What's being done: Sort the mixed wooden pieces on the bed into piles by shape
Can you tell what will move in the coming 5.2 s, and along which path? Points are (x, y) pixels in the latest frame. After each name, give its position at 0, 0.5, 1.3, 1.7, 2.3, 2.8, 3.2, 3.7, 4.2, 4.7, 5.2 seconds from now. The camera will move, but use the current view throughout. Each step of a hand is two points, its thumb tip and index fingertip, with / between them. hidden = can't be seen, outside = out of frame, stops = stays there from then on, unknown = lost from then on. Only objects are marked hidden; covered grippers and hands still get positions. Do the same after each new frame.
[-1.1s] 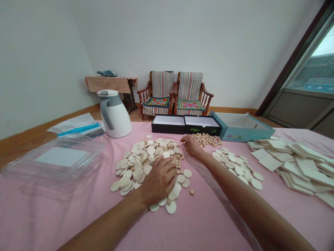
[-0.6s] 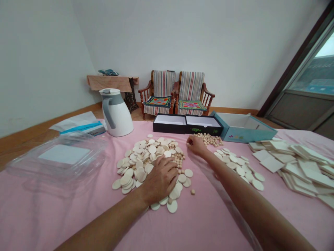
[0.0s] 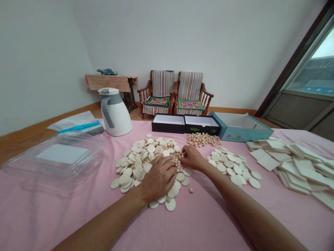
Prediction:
small wooden bead: (182, 154) (191, 145) hidden hidden hidden hidden hidden hidden hidden hidden hidden
round wooden disc: hidden hidden (183, 151) (229, 156) hidden hidden hidden hidden hidden hidden hidden
round wooden disc: (187, 172) (187, 172) (187, 172) (187, 172) (187, 172) (213, 162) hidden hidden hidden hidden hidden
round wooden disc: (181, 177) (181, 177) (181, 177) (181, 177) (181, 177) (181, 177) (181, 177) (181, 177) (181, 175) (219, 159) hidden
left hand: (177, 175)/(180, 174) (177, 175)/(180, 174) (177, 176)/(179, 174) (176, 175)/(178, 174) (177, 174)/(180, 173) (176, 174)/(179, 174) (176, 173)/(180, 172) (174, 169)/(178, 168) stops
right hand: (183, 158)/(182, 154) (194, 148)/(191, 148) (184, 154)/(180, 149) (221, 154)/(220, 152) (198, 169)/(191, 165) (211, 162)/(206, 156) (194, 178)/(188, 171) (190, 177)/(189, 175) (184, 180)/(184, 177) (214, 159)/(215, 154) (186, 187)/(181, 182)

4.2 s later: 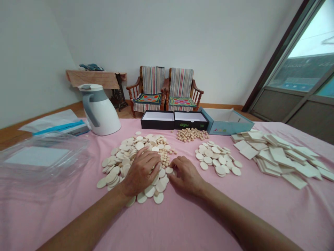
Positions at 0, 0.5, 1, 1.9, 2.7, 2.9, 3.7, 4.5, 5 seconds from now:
round wooden disc: (169, 170) (205, 152) hidden hidden hidden hidden hidden hidden hidden
small wooden bead: (179, 182) (179, 182) (177, 182) (174, 182) (185, 135) hidden hidden hidden hidden
small wooden bead: (175, 153) (175, 153) (175, 153) (175, 153) (175, 153) (174, 152) (195, 140) hidden hidden
small wooden bead: hidden hidden hidden hidden (170, 152) (170, 152) (170, 152) (170, 151) (180, 140)
right hand: (172, 175)/(172, 172) (201, 152)/(201, 148) (173, 181)/(169, 176) (177, 189)/(172, 186) (187, 137)/(185, 136) (177, 153)/(175, 150) (199, 144)/(197, 146) (176, 153)/(170, 153) (184, 141)/(179, 140)

